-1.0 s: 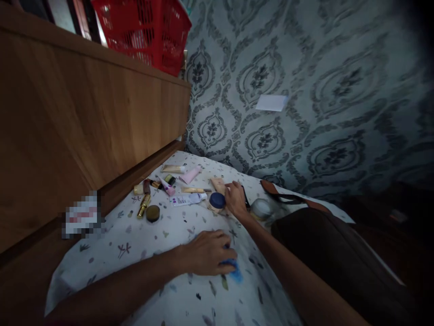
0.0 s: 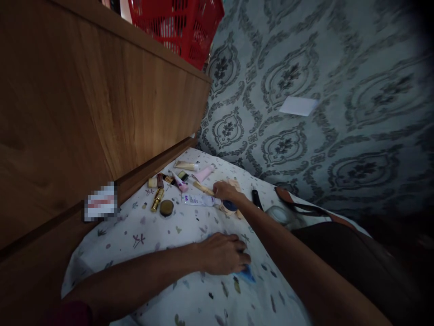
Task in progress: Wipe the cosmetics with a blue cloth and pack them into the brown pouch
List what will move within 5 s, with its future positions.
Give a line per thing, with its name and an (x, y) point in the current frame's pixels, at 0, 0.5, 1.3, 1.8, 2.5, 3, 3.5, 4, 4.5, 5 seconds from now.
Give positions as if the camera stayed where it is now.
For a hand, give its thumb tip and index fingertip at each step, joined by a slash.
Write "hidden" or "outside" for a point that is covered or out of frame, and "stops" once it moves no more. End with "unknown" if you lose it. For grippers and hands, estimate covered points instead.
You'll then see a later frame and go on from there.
blue cloth: (246, 273) (240, 262) (235, 244) (224, 229) (218, 219) (234, 241) (219, 217) stops
makeup brush with beige handle: (205, 189) (204, 189) (248, 248) (250, 239) (236, 230) (241, 234) (241, 232) (243, 231) stops
left hand: (247, 267)/(243, 261) (241, 255)/(237, 252) (236, 245)/(234, 236) (230, 229)/(225, 228) (230, 207)/(221, 212) (256, 241)/(241, 238) (234, 210)/(223, 210) stops
right hand: (212, 194)/(213, 189) (217, 193)/(216, 194) (240, 245)/(239, 244) (260, 243)/(255, 239) (246, 246)/(243, 247) (246, 248)/(243, 251) (248, 248)/(247, 241) (259, 241)/(252, 253) (257, 245)/(255, 243) (258, 244)/(254, 241)

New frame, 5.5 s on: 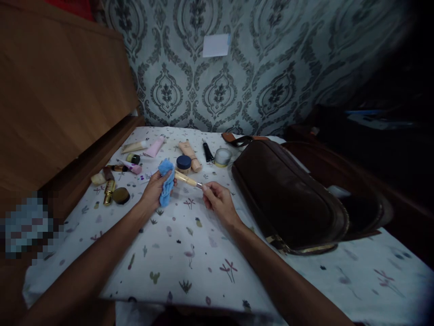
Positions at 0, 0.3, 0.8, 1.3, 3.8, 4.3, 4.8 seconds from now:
blue cloth: (166, 181) (166, 181) (178, 191) (188, 197) (318, 215) (329, 218) (321, 213)
makeup brush with beige handle: (189, 180) (189, 180) (185, 180) (192, 169) hidden hidden hidden
brown leather pouch: (302, 195) (302, 195) (302, 195) (302, 195) (345, 205) (350, 194) (352, 198)
left hand: (175, 169)/(171, 171) (175, 169)/(171, 171) (190, 183)/(187, 182) (196, 191)/(196, 189) (312, 201)/(330, 201) (301, 201)/(349, 202) (294, 194)/(339, 204)
right hand: (200, 184)/(203, 193) (200, 183)/(203, 192) (193, 190)/(194, 198) (195, 189)/(195, 193) unknown

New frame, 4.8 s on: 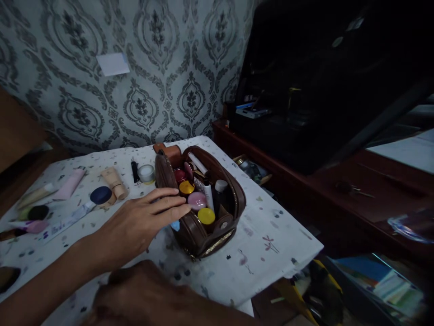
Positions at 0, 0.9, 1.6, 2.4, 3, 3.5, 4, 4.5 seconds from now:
blue cloth: (175, 225) (171, 230) (170, 231) (171, 229) (173, 228) (172, 228) (160, 231) (121, 230)
brown leather pouch: (201, 199) (190, 213) (186, 215) (185, 212) (179, 221) (176, 223) (172, 222) (168, 220)
left hand: (155, 214)/(190, 209) (164, 221)/(186, 207) (165, 221)/(185, 207) (162, 221)/(183, 206) (161, 220)/(186, 205) (162, 222)/(185, 209) (151, 225)/(167, 206) (113, 227)/(126, 220)
right hand: (152, 218)/(129, 230) (209, 169)/(205, 166) (186, 168)/(186, 167) (195, 153)/(189, 153) (205, 180)/(203, 184) (174, 190)/(171, 189) (181, 233)/(182, 202) (154, 265)/(138, 259)

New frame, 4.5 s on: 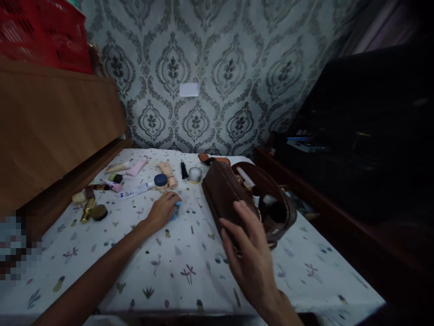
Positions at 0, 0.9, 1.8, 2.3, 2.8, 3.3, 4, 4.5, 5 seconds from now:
blue cloth: (176, 209) (244, 208) (241, 212) (190, 211) (169, 210) (157, 181) (197, 174) (195, 174) (170, 190)
brown leather pouch: (245, 203) (258, 205) (251, 206) (246, 205) stops
left hand: (171, 204)/(181, 203) (239, 208)/(261, 211) (240, 212)/(264, 212) (188, 214)/(197, 216) (171, 216)/(175, 211) (159, 181)/(159, 175) (193, 173)/(196, 166) (191, 174)/(193, 170) (173, 178)/(175, 179)
right hand: (227, 231)/(220, 221) (292, 246)/(278, 238) (288, 252)/(280, 236) (262, 259)/(251, 248) (184, 220)/(177, 219) (175, 207)/(173, 204) (181, 200)/(180, 200) stops

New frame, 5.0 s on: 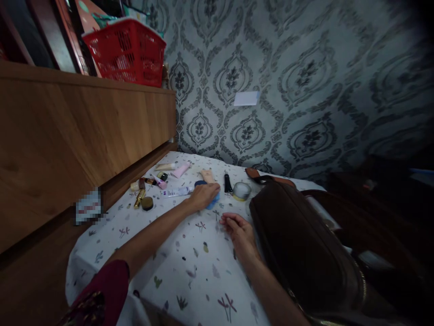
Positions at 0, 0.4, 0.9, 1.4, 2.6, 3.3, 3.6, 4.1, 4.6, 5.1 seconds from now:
blue cloth: (213, 201) (200, 198) (249, 192) (243, 202) (226, 205) (213, 199) (202, 196) (198, 208) (200, 218) (216, 219)
frosted jar with gold lid: (241, 191) (241, 191) (241, 200) (241, 211) (238, 206) (237, 214) stops
beige jar with navy lid: (199, 185) (199, 185) (199, 185) (199, 185) (199, 185) (203, 186) (204, 187) (208, 202) (216, 218) (219, 221)
left hand: (218, 190)/(220, 191) (202, 183)/(205, 184) (246, 188)/(250, 184) (243, 201)/(246, 199) (234, 198)/(237, 197) (210, 193)/(220, 189) (197, 187)/(207, 184) (198, 198)/(209, 192) (204, 208)/(213, 207) (214, 221)/(224, 213)
right hand: (223, 217)/(224, 216) (224, 216)/(224, 215) (232, 216)/(231, 214) (239, 214)/(245, 210) unknown

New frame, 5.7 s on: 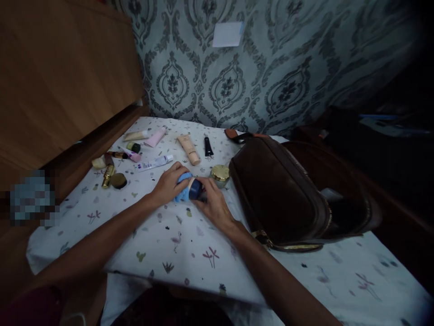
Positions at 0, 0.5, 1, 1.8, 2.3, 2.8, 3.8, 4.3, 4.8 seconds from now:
blue cloth: (184, 187) (183, 191) (179, 189) (179, 184) (178, 180) (189, 182) (181, 182) (186, 181) (186, 185)
beige jar with navy lid: (195, 189) (196, 190) (190, 196) (184, 201) (191, 192) (195, 189) (195, 187) (201, 184) (201, 186)
left hand: (190, 177)/(192, 178) (191, 181)/(194, 183) (191, 177)/(192, 177) (181, 174)/(183, 175) (181, 181)/(190, 170) (192, 173)/(196, 180) (191, 175)/(191, 171) (191, 172)/(191, 173) (196, 179)/(199, 174)
right hand: (194, 196)/(192, 179) (188, 200)/(195, 176) (187, 206)/(187, 182) (183, 210)/(185, 188) (190, 198)/(194, 179) (193, 192)/(197, 177) (194, 192)/(200, 175) (198, 187)/(202, 174) (193, 192)/(202, 174)

